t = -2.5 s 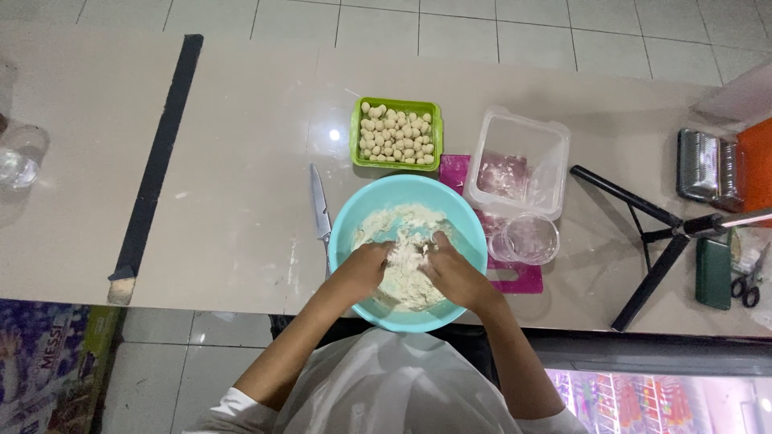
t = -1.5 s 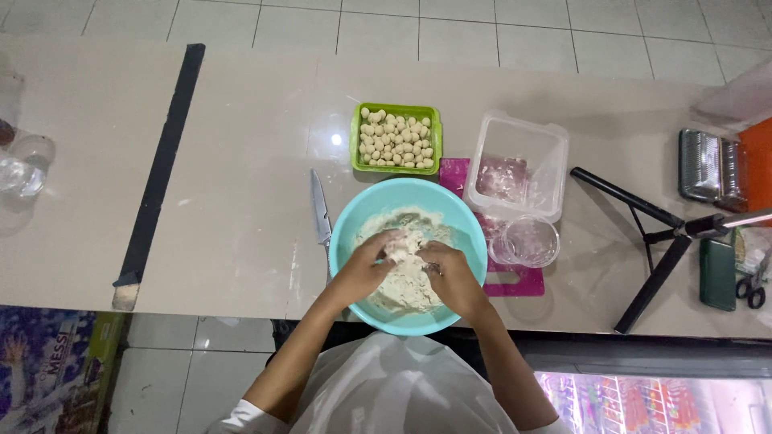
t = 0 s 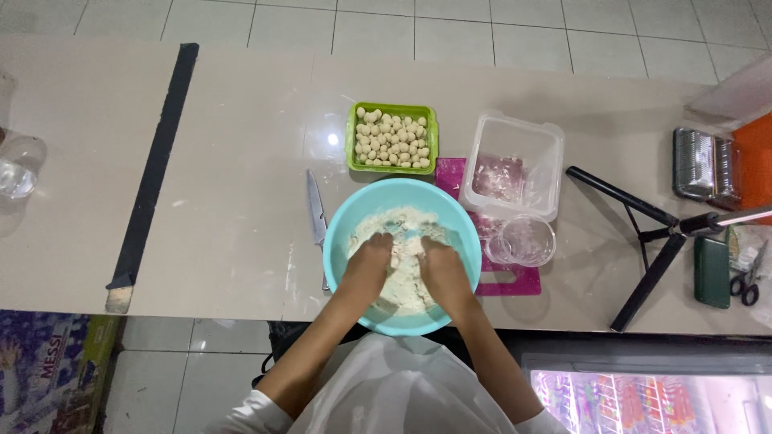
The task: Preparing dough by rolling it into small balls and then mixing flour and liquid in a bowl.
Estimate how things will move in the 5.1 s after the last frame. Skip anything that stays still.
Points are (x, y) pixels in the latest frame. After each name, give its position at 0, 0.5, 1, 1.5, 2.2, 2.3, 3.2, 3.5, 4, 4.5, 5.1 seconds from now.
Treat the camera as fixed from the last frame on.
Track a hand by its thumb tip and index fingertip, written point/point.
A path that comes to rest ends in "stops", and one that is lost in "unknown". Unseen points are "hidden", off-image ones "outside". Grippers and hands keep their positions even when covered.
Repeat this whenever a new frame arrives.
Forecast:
crumbly flour dough: (404, 263) (400, 261) (403, 265) (410, 263) (404, 260) (406, 264) (409, 248) (404, 240) (405, 249) (412, 252) (414, 243)
left hand: (377, 262)/(387, 245) (379, 264)/(383, 231) (377, 250)/(384, 222) (396, 269)/(402, 236) (398, 259)/(401, 237) (393, 259)/(398, 240) (395, 239)/(403, 231) (388, 219)/(409, 222) (402, 228)/(409, 231) (411, 245)/(402, 221) (393, 240)/(389, 201)
right hand: (420, 258)/(420, 251) (416, 256)/(396, 226) (420, 288)/(413, 260) (430, 260)/(420, 245) (413, 260)/(405, 242) (423, 255)/(416, 236) (426, 255)/(422, 230) (407, 274)/(397, 244) (411, 269)/(412, 256) (434, 259)/(427, 236) (413, 253)/(418, 221)

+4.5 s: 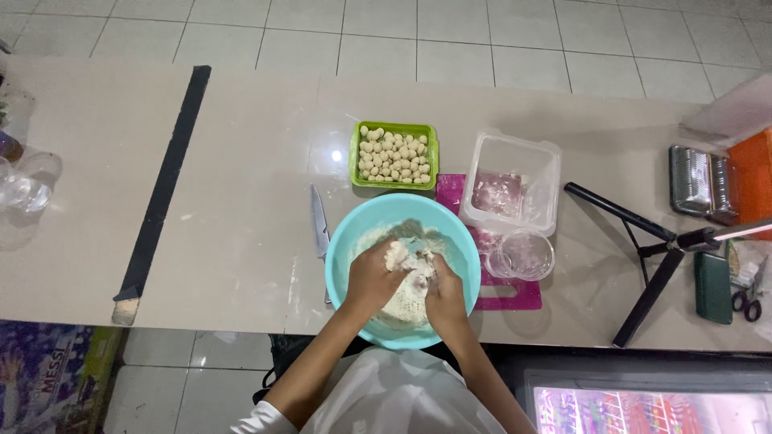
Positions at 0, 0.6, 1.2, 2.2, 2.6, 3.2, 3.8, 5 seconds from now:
left hand: (407, 265)/(399, 241) (390, 261)/(385, 222) (376, 239)/(406, 242) (390, 255)/(395, 248) (407, 278)/(403, 238) (387, 264)/(393, 255) (378, 282)/(382, 240) (383, 311)/(390, 267)
right hand: (431, 278)/(424, 255) (410, 272)/(415, 241) (418, 289)/(404, 264) (416, 276)/(414, 252) (426, 278)/(423, 261) (420, 283)/(412, 261) (429, 298)/(415, 270) (425, 305)/(411, 270)

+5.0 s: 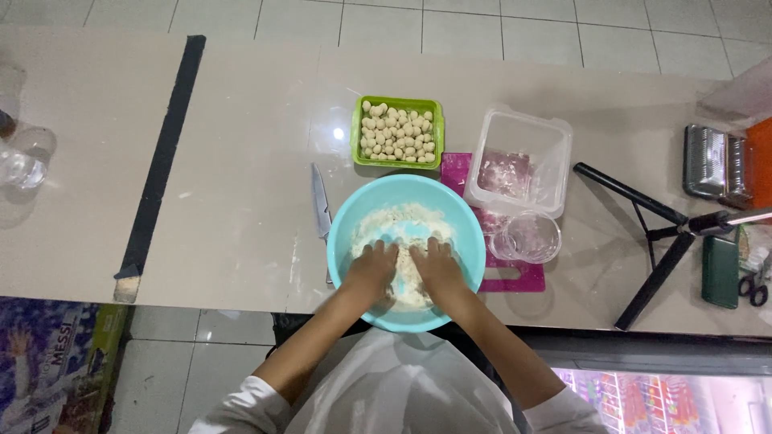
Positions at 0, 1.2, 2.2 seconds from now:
crumbly flour dough: (407, 264) (394, 246) (407, 249)
left hand: (386, 291)/(393, 247) (374, 242)/(378, 215) (382, 232)/(392, 209)
right hand: (428, 286)/(414, 250) (396, 269)/(389, 232) (386, 265)/(383, 231)

